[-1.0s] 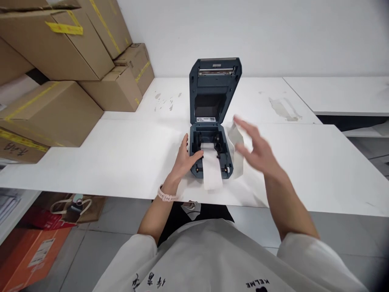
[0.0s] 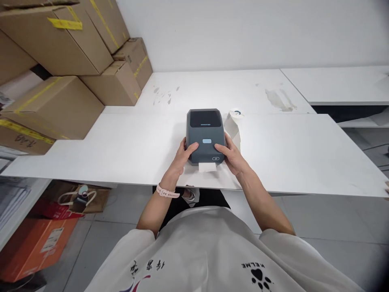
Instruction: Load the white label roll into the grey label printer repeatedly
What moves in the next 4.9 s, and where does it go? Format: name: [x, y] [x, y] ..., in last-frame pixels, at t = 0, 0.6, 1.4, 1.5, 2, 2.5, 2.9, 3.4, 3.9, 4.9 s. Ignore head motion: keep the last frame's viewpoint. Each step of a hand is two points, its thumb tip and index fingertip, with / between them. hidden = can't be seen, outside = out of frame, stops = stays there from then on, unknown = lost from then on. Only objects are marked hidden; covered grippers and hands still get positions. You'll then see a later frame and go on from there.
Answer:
grey label printer: [205, 136] [206, 136] [206, 135] [206, 131] [203, 114] stops
small narrow white label roll: [203, 136] [203, 136] [203, 136] [203, 136] [203, 136] [202, 134] [241, 132] [251, 136] stops
large wide white label roll: [235, 118] [235, 118] [235, 118] [235, 118] [235, 118] [235, 118] [235, 118] [235, 118] [236, 114] [201, 130]
left hand: [197, 142]/[194, 136] [203, 166]/[203, 175] [167, 145]/[173, 150] [170, 136]/[173, 137] [198, 134]/[189, 117] [194, 135]/[188, 122] [191, 137]/[188, 122] stops
right hand: [215, 144]/[221, 127] [214, 144]/[226, 131] [223, 142]/[227, 120] [226, 135]/[233, 109] [224, 55]/[234, 34] [205, 135]/[201, 135] [240, 139]/[231, 131] [254, 134]/[250, 123] [234, 117]/[229, 106] [202, 148]/[198, 137]

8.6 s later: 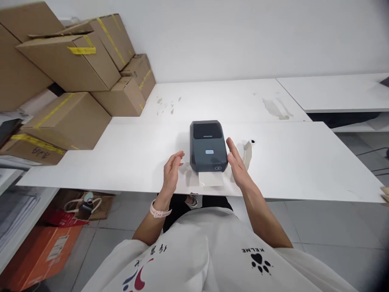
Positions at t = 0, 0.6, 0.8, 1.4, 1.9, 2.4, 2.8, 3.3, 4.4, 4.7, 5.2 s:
grey label printer: [208, 146] [208, 145] [208, 144] [206, 125] stops
small narrow white label roll: [250, 145] [250, 145] [250, 145] [250, 145] [250, 145] [250, 145] [250, 145] [212, 137] [205, 145] stops
large wide white label roll: [206, 140] [206, 140] [206, 140] [206, 140] [205, 140] [245, 116] [237, 123] stops
left hand: [179, 155]/[184, 153] [191, 162]/[189, 151] [187, 156]/[189, 144] [194, 147]/[190, 136] [193, 147]/[192, 137] [192, 147]/[191, 136] [193, 146]/[192, 135] [193, 147]/[191, 136] [199, 143]/[194, 135] [204, 159]/[190, 145] [204, 162]/[190, 146]
right hand: [224, 152]/[226, 137] [234, 154]/[227, 143] [235, 150]/[229, 135] [222, 80]/[230, 55] [204, 150]/[195, 135] [241, 125]/[241, 110] [252, 135]/[250, 122] [212, 139]/[205, 133] [204, 163]/[199, 156] [212, 163]/[206, 154] [237, 80]/[220, 70]

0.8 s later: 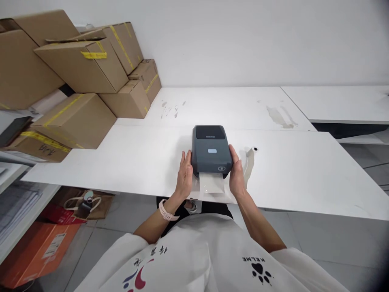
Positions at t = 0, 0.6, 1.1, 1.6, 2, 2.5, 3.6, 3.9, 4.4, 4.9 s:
grey label printer: [211, 150] [209, 130] stops
small narrow white label roll: [253, 152] [253, 152] [253, 152] [253, 152] [253, 152] [215, 142] [207, 150] stops
large wide white label roll: [208, 145] [208, 145] [208, 145] [249, 124] [241, 130] stops
left hand: [189, 161]/[191, 148] [196, 151]/[193, 140] [195, 151]/[194, 141] [195, 151]/[194, 140] [195, 150]/[194, 139] [195, 151]/[194, 140] [202, 148]/[196, 139] [206, 164]/[192, 149] [205, 167]/[192, 151] [223, 183]/[220, 158]
right hand: [237, 157]/[232, 142] [227, 87]/[236, 64] [206, 155]/[198, 139] [244, 131]/[245, 116] [255, 142]/[254, 129] [215, 145]/[208, 138] [206, 169]/[201, 161] [213, 169]/[208, 159] [242, 88]/[226, 78] [232, 95]/[228, 81]

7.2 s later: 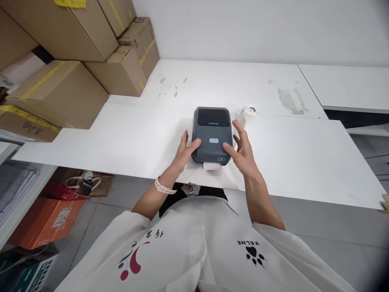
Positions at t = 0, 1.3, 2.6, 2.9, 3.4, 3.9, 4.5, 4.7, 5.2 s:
grey label printer: [212, 135] [211, 136] [214, 113] [213, 113] [212, 113] [211, 116] [213, 112] stops
small narrow white label roll: hidden hidden [208, 134] [217, 131] [255, 139] stops
large wide white label roll: [249, 114] [249, 114] [249, 114] [249, 114] [249, 114] [259, 106] [208, 131] stops
left hand: [197, 139]/[187, 130] [211, 168]/[208, 178] [195, 136]/[194, 121] [194, 135]/[192, 120] [194, 135]/[192, 119] [194, 136]/[190, 119] [194, 135]/[190, 121] [196, 133]/[190, 123] [197, 132]/[194, 123]
right hand: [225, 144]/[231, 122] [214, 141]/[231, 122] [211, 135]/[205, 134] [218, 139]/[209, 132] [259, 137]/[257, 124] [247, 111]/[243, 103] [206, 139]/[202, 126] [206, 145]/[202, 135] [204, 163]/[201, 148]

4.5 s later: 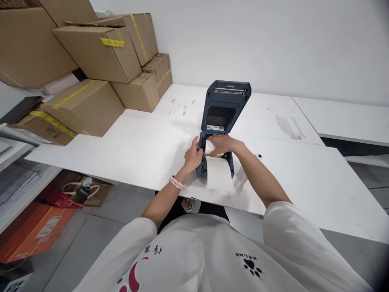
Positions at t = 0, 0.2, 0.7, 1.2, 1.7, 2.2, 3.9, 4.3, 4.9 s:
grey label printer: [219, 131] [219, 130] [218, 130] [219, 131] [220, 134] [218, 152] [220, 151] [219, 132] [219, 130]
left hand: [201, 150]/[197, 137] [202, 148]/[197, 138] [203, 147]/[200, 139] [209, 162]/[198, 149] [202, 159]/[194, 150] [208, 160]/[201, 150] [197, 152]/[200, 142] [204, 150]/[200, 141] [201, 151]/[201, 144]
right hand: [211, 155]/[208, 142] [211, 160]/[208, 150] [209, 177]/[207, 162] [214, 185]/[208, 169] [272, 92]/[242, 91] unknown

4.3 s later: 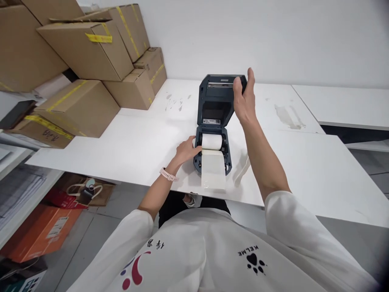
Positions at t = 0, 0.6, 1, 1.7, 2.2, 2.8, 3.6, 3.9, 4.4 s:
grey label printer: [215, 126] [215, 124] [215, 124] [215, 123] [215, 124] [214, 124] [215, 124] [215, 124] [214, 147]
small narrow white label roll: [254, 150] [254, 150] [255, 149] [257, 148] [208, 145] [210, 146] [211, 147] [211, 147] hidden
large wide white label roll: [211, 142] [212, 142] [252, 123] [242, 130] stops
left hand: [200, 146]/[196, 136] [198, 146]/[198, 139] [197, 146]/[198, 139] [197, 146]/[198, 139] [198, 147]/[198, 139] [205, 144]/[199, 137] [210, 161]/[196, 145] [210, 166]/[194, 148] [202, 152]/[193, 144]
right hand: [235, 84]/[247, 62] [211, 152]/[200, 127] [246, 129]/[247, 111] [256, 154]/[249, 148] [210, 145]/[205, 141] [213, 163]/[206, 159] [218, 165]/[214, 156] [253, 73]/[243, 68] [225, 157]/[230, 140]

